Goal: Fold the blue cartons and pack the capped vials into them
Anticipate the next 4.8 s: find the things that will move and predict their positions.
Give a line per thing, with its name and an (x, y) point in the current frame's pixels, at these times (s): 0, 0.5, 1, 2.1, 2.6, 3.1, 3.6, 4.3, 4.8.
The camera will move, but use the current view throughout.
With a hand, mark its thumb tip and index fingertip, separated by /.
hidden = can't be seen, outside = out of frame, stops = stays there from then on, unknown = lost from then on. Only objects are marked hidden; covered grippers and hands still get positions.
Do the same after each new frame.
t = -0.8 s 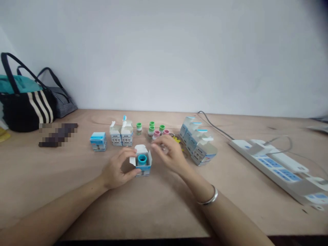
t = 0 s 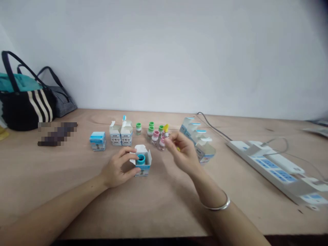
small blue and white carton: (143, 167) (143, 168) (143, 168) (142, 164) (120, 162) (96, 145) stops
small blue and white carton: (115, 135) (115, 135) (115, 135) (115, 135) (115, 135) (115, 135) (115, 137) (142, 163) (142, 163)
metal clamp with yellow key: (165, 133) (144, 154) (147, 158) hidden hidden hidden hidden hidden hidden
left hand: (137, 167)/(138, 158) (136, 168)/(137, 159) (137, 168)/(138, 159) (136, 167)/(132, 154) (117, 165)/(123, 159) (94, 148)/(97, 141) (115, 134)/(114, 128) (131, 154)/(137, 144) (135, 163)/(138, 155)
right hand: (166, 139)/(169, 144) (147, 160)/(149, 158) (147, 158)/(146, 152) (144, 162)/(143, 161) (151, 157)/(147, 156) (146, 163)/(143, 161) (142, 168)/(142, 166) (149, 154)/(149, 147) (160, 143)/(160, 139)

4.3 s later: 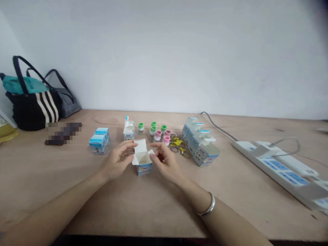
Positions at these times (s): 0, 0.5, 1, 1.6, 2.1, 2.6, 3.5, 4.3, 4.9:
pink-capped vial: (166, 141) (166, 141) (162, 143) (143, 161) stops
metal clamp with yellow key: hidden hidden hidden hidden (174, 138) (144, 156) (149, 160) stops
left hand: (133, 154)/(139, 144) (137, 163)/(140, 154) (140, 167)/(138, 148) (140, 168)/(139, 149) (142, 172)/(147, 161) (142, 171)/(143, 163) (142, 171)/(143, 164) (141, 171)/(139, 155) (142, 170)/(141, 158)
right hand: (151, 154)/(151, 147) (162, 143)/(163, 139) (164, 146)/(169, 146) (156, 147)/(153, 146) (173, 145)/(173, 147) (149, 157)/(150, 159) (148, 152)/(153, 158) (156, 145)/(155, 146) (148, 154)/(147, 154)

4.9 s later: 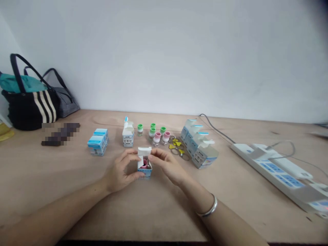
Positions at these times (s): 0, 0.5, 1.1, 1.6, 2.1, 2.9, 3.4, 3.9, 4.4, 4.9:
small blue and white carton: (145, 167) (143, 166) (142, 168) (142, 167) (143, 167) (143, 165) (108, 145) stops
small blue and white carton: (128, 137) (128, 137) (128, 137) (128, 137) (128, 137) (128, 137) (128, 137) (129, 138) (143, 152) (149, 159)
left hand: (141, 172)/(140, 159) (142, 174)/(146, 164) (140, 174)/(140, 159) (139, 172)/(139, 156) (140, 173)/(140, 161) (142, 175)/(146, 161) (109, 147)/(108, 144) (130, 141)/(131, 133) (135, 141)/(134, 139) (145, 164)/(151, 153)
right hand: (147, 156)/(146, 156) (150, 158)/(149, 151) (147, 155)/(154, 152) (148, 158)/(146, 150) (147, 161)/(147, 154) (146, 174)/(145, 169) (148, 164)/(147, 159) (147, 167)/(148, 166) (153, 151)/(152, 144) (152, 152)/(152, 149)

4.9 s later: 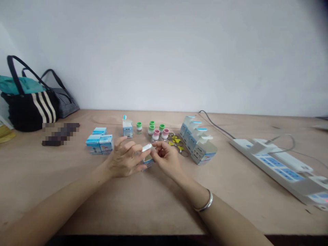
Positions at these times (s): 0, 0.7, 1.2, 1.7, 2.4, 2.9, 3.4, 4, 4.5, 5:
small blue and white carton: (147, 156) (144, 158) (141, 157) (142, 160) (144, 162) (143, 163) (143, 163) stops
pink-capped vial: (156, 135) (156, 135) (155, 137) (147, 151) (143, 155) (143, 155) (143, 155) (143, 155) hidden hidden
metal clamp with yellow key: hidden hidden hidden hidden (173, 145) (144, 148) (147, 151) hidden hidden hidden
left hand: (144, 161)/(149, 150) (139, 162)/(137, 147) (136, 162)/(135, 145) (139, 163)/(137, 146) (139, 163)/(143, 153) (139, 164)/(141, 155) (139, 163)/(140, 155) (139, 163)/(141, 152) (138, 162)/(137, 153) (139, 163)/(143, 154)
right hand: (150, 149)/(151, 147) (156, 143)/(155, 139) (160, 136)/(161, 136) (147, 154)/(149, 149) (173, 149)/(173, 152) (147, 150)/(147, 155) (151, 155)/(151, 155) (148, 150)/(146, 147) (147, 156)/(148, 154) (149, 156)/(149, 157)

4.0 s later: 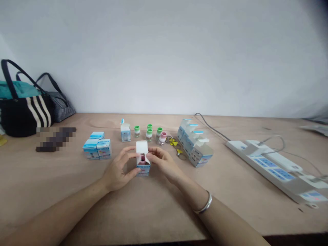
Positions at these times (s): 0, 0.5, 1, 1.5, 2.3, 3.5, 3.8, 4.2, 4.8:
small blue and white carton: (143, 164) (143, 165) (143, 165) (144, 164) (109, 133) stops
small blue and white carton: (126, 133) (126, 133) (126, 133) (126, 133) (126, 133) (143, 155) (144, 156) (139, 160) (141, 161)
green-capped vial: (137, 131) (137, 131) (137, 131) (137, 131) (137, 131) (137, 131) (137, 131) (137, 131) (143, 122)
left hand: (138, 167)/(139, 156) (137, 167)/(136, 157) (138, 167)/(141, 158) (142, 170)/(144, 162) (110, 134)/(111, 127) (137, 146)/(138, 140) (140, 160)/(142, 149) (136, 165)/(134, 148) (138, 165)/(138, 149)
right hand: (147, 154)/(145, 151) (145, 160)/(147, 158) (147, 160)/(148, 162) (147, 168)/(147, 164) (149, 160)/(149, 156) (151, 148)/(151, 147) (151, 148)/(151, 148) (149, 136)/(146, 134) (147, 122)/(148, 122)

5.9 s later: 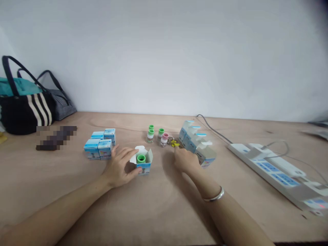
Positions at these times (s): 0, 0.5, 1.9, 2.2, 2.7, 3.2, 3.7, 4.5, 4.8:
small blue and white carton: (143, 165) (144, 165) (145, 165) (145, 165) (144, 164) (144, 164) (133, 141) (120, 137) (120, 137)
metal clamp with yellow key: (173, 157) (164, 158) (148, 161) hidden hidden hidden hidden hidden hidden
left hand: (139, 167)/(140, 150) (139, 167)/(141, 156) (139, 167)/(136, 150) (139, 166)/(138, 152) (139, 167)/(136, 156) (139, 166)/(141, 158) (135, 169)/(129, 171) (126, 161)/(116, 163) (131, 162)/(126, 162)
right hand: (176, 157)/(174, 154) (166, 161)/(161, 155) (155, 147)/(153, 145) (148, 154)/(146, 146) (148, 159)/(149, 157) (145, 167)/(146, 163) (136, 146)/(135, 138) (181, 158)/(185, 159) (189, 155)/(186, 156)

